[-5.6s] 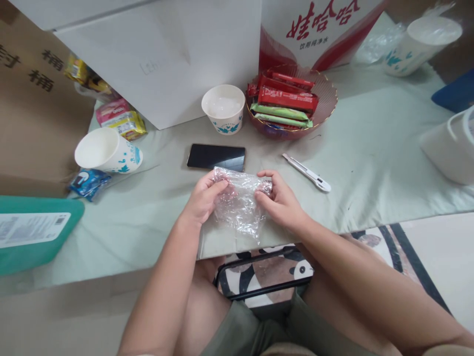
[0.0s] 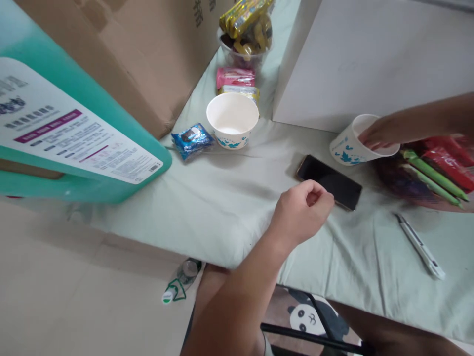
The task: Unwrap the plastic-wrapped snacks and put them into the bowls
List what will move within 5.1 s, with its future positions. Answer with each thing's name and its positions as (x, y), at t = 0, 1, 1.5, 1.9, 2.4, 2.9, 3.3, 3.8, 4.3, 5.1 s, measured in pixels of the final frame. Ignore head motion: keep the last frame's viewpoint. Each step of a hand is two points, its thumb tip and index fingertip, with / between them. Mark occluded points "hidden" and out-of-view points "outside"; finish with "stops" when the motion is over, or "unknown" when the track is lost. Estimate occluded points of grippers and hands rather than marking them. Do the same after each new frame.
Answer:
clear plastic wrap: (368, 136) hidden hidden (383, 126) stops
yellow snack packets: (240, 92) (239, 98) (275, 80) (410, 244) (370, 205) (382, 209) (386, 208) (402, 218) (382, 224) (382, 230)
clear plastic wrap: (240, 92) (239, 98) (275, 79) (412, 244) (377, 205) (389, 211) (393, 209) (412, 222) (388, 223) (377, 221)
white utility knife: (420, 246) (420, 246) (420, 246) (420, 246) (407, 230) (419, 232) (396, 234) (435, 234) (454, 246) (454, 246)
left hand: (331, 197)/(327, 205) (302, 181)/(301, 186) (304, 183)/(301, 187) (409, 241)/(391, 224) (417, 217)/(380, 194) (416, 219)/(389, 201) (414, 220)/(388, 200) (424, 233)/(397, 192) (380, 227)/(391, 220) (341, 193)/(341, 192)
right hand: (356, 99)/(365, 123) (242, 127)/(243, 106) (274, 118)/(280, 66) unknown

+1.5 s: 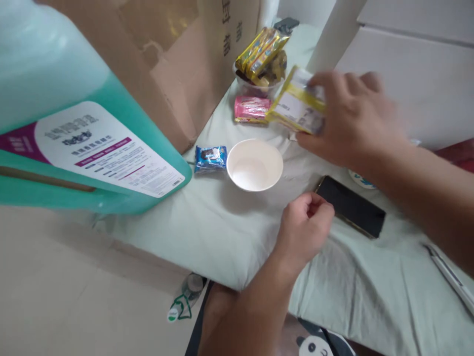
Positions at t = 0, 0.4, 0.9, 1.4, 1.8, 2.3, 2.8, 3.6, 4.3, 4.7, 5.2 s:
yellow snack packets: (298, 104) (454, 286) (399, 233) (413, 239) (418, 238) (437, 251) (413, 255) (414, 262) (404, 249) (464, 262) (463, 283)
clear plastic wrap: (298, 104) (457, 287) (408, 235) (422, 242) (427, 241) (451, 258) (420, 255) (408, 252) (416, 252) outside (430, 305)
white utility knife: (452, 279) (452, 279) (447, 264) (469, 272) (443, 272) outside outside stops
left hand: (329, 207)/(327, 212) (454, 283)/(427, 259) (459, 255)/(410, 223) (457, 256)/(421, 231) (454, 257)/(420, 229) (468, 273)/(431, 222) (412, 259)/(424, 253) (366, 219)/(367, 218) (387, 228)/(377, 228) (437, 245)/(423, 255) (373, 239)/(356, 235)

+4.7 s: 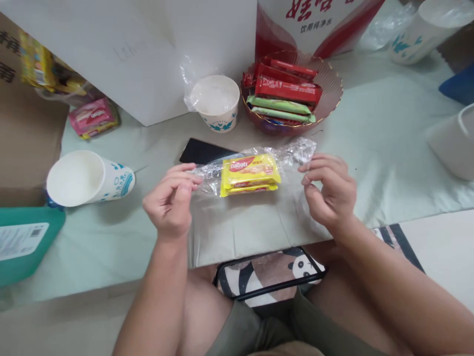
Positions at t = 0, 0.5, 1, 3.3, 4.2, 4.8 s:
yellow snack packets: (250, 174) (248, 192) (252, 185) (326, 81) stops
clear plastic wrap: (248, 173) (226, 224) (224, 227) (207, 208) (246, 193) (233, 197)
left hand: (188, 183)/(198, 193) (186, 196)/(188, 197) (220, 206)/(226, 198) (181, 195)/(197, 205) (195, 172)/(211, 165) (177, 180)/(167, 183)
right hand: (305, 184)/(300, 189) (273, 209)/(262, 212) (253, 205)/(240, 186) unknown

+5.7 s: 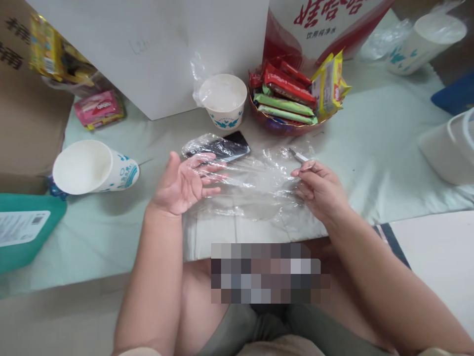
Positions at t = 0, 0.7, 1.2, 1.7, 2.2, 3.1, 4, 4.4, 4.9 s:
clear plastic wrap: (244, 180) (242, 182) (244, 183) (245, 182) (247, 186) (245, 186) (248, 189) (245, 189) (244, 190)
left hand: (198, 154)/(212, 160) (197, 158)/(181, 164) (202, 159)/(185, 153) (200, 160)/(188, 157) (205, 156)/(199, 156) (199, 163)/(185, 163) (207, 172)/(200, 172) (205, 164)/(194, 170) (203, 159)/(191, 166)

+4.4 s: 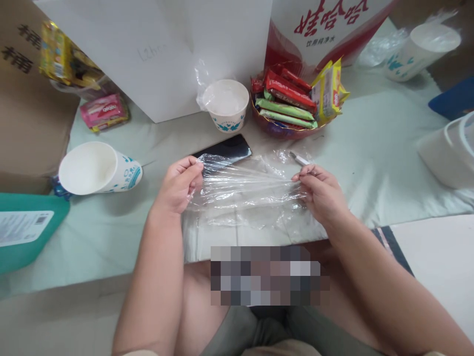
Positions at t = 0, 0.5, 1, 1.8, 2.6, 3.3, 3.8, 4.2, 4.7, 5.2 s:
clear plastic wrap: (247, 191) (245, 192) (246, 193) (246, 192) (247, 190) (253, 187) (253, 188) (260, 189) (253, 188) (252, 182)
left hand: (207, 167)/(197, 171) (206, 161)/(194, 168) (207, 163)/(195, 169) (206, 160)/(196, 170) (200, 153)/(197, 161) (209, 172)/(206, 167) (211, 176)/(202, 168) (213, 171)/(204, 169) (194, 167)/(192, 171) (205, 181)/(200, 157)
right hand: (297, 179)/(304, 177) (297, 180)/(303, 177) (296, 180)/(302, 177) (296, 181)/(301, 178) (297, 175)/(303, 175) (303, 172)/(311, 166) (301, 171)/(306, 163) (306, 169)/(319, 169) (316, 167)/(321, 171) (312, 171)/(317, 159)

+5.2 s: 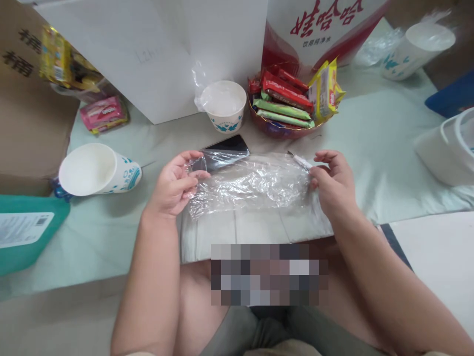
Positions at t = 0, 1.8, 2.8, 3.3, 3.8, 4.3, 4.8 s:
clear plastic wrap: (250, 182) (236, 213) (259, 183) (269, 186) (260, 186) (257, 182) (257, 180)
right hand: (309, 170)/(314, 158) (259, 225)/(255, 196) (266, 188)/(279, 190) (272, 184)/(285, 190) (268, 192)/(283, 200) (268, 191)/(271, 194) (272, 185)/(272, 188)

